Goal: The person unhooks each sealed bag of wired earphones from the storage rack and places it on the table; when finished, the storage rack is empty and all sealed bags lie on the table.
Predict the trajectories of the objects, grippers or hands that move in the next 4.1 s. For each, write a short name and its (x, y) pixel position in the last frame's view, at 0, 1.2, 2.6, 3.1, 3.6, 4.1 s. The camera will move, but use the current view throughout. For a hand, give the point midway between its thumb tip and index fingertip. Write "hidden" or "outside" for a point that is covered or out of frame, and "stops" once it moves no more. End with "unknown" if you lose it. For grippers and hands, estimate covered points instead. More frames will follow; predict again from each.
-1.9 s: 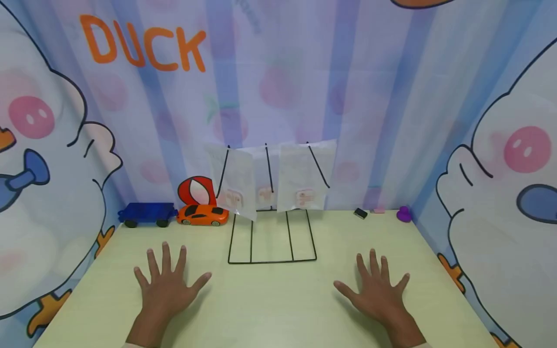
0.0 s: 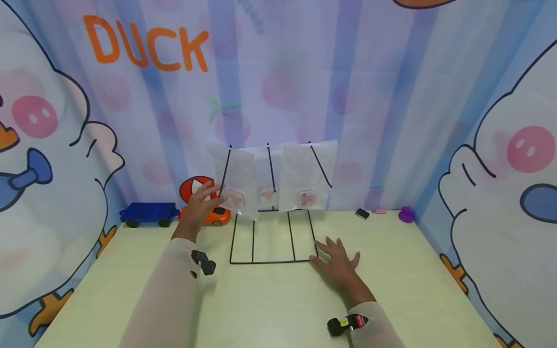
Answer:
white sealed bag of earphones: (235, 183) (234, 185) (228, 201) (225, 210) (224, 218) (222, 226)
left hand: (229, 189) (236, 204) (229, 221) (226, 230) (224, 237) (221, 246)

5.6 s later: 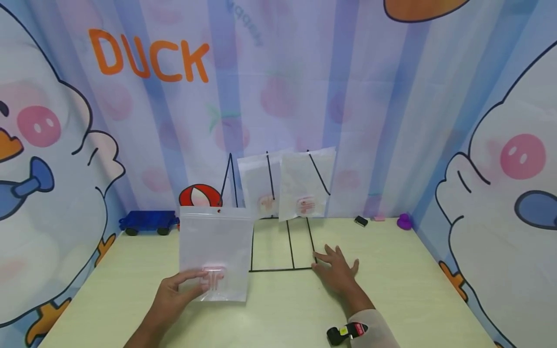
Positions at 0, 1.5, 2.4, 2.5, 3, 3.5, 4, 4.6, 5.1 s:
white sealed bag of earphones: (216, 254) (194, 265) (198, 273) (198, 273) (195, 272) (190, 271) stops
left hand: (212, 271) (189, 271) (190, 275) (189, 276) (188, 275) (183, 273) (201, 254) (229, 230) (247, 222)

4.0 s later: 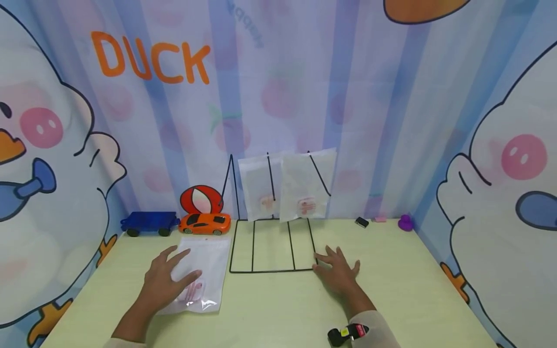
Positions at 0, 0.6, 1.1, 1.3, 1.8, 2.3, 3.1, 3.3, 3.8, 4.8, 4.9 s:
white sealed bag of earphones: (264, 186) (264, 186) (264, 186) (264, 186) (264, 186) (264, 186) (264, 187) (264, 188) (262, 192) (258, 201) (258, 203)
left hand: (202, 255) (230, 231) (248, 223) (253, 223) (262, 219) (266, 214) (271, 209) (270, 211) (262, 214) (257, 223) (257, 224)

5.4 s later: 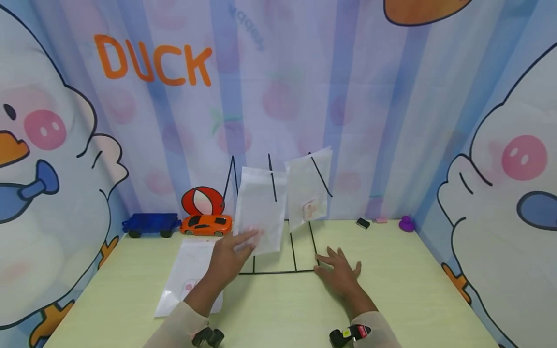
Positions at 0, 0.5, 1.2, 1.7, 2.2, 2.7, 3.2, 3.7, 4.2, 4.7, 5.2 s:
white sealed bag of earphones: (259, 211) (261, 219) (263, 229) (262, 238) (265, 243) (265, 246) (248, 264) (215, 262) (197, 262) (174, 261) (153, 269)
left hand: (258, 233) (258, 240) (259, 251) (256, 262) (256, 267) (253, 271) (234, 275) (208, 271) (188, 268) (166, 267) (145, 271)

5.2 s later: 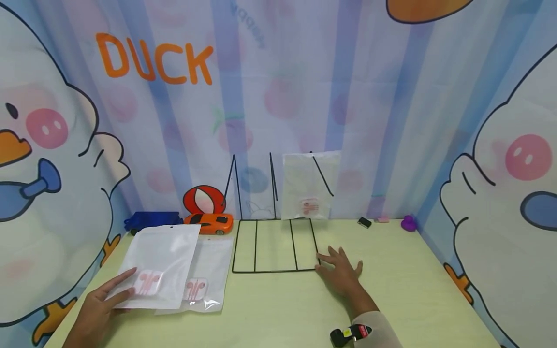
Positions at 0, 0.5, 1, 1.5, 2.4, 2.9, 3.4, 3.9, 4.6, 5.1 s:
white sealed bag of earphones: (155, 267) (149, 272) (147, 273) (144, 274) stops
left hand: (146, 269) (139, 273) (137, 274) (135, 276) (134, 280) (148, 268) (193, 260) (227, 254) (256, 248) (267, 251)

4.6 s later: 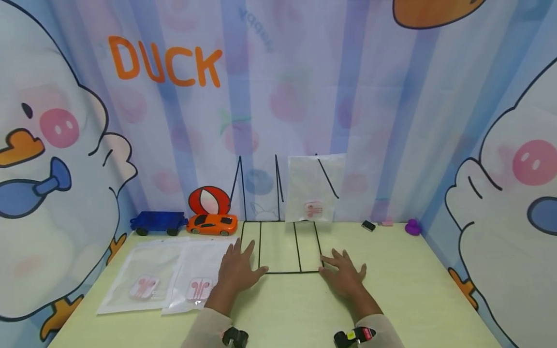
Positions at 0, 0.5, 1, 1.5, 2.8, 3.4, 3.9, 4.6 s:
left hand: (260, 249) (271, 252) (272, 254) stops

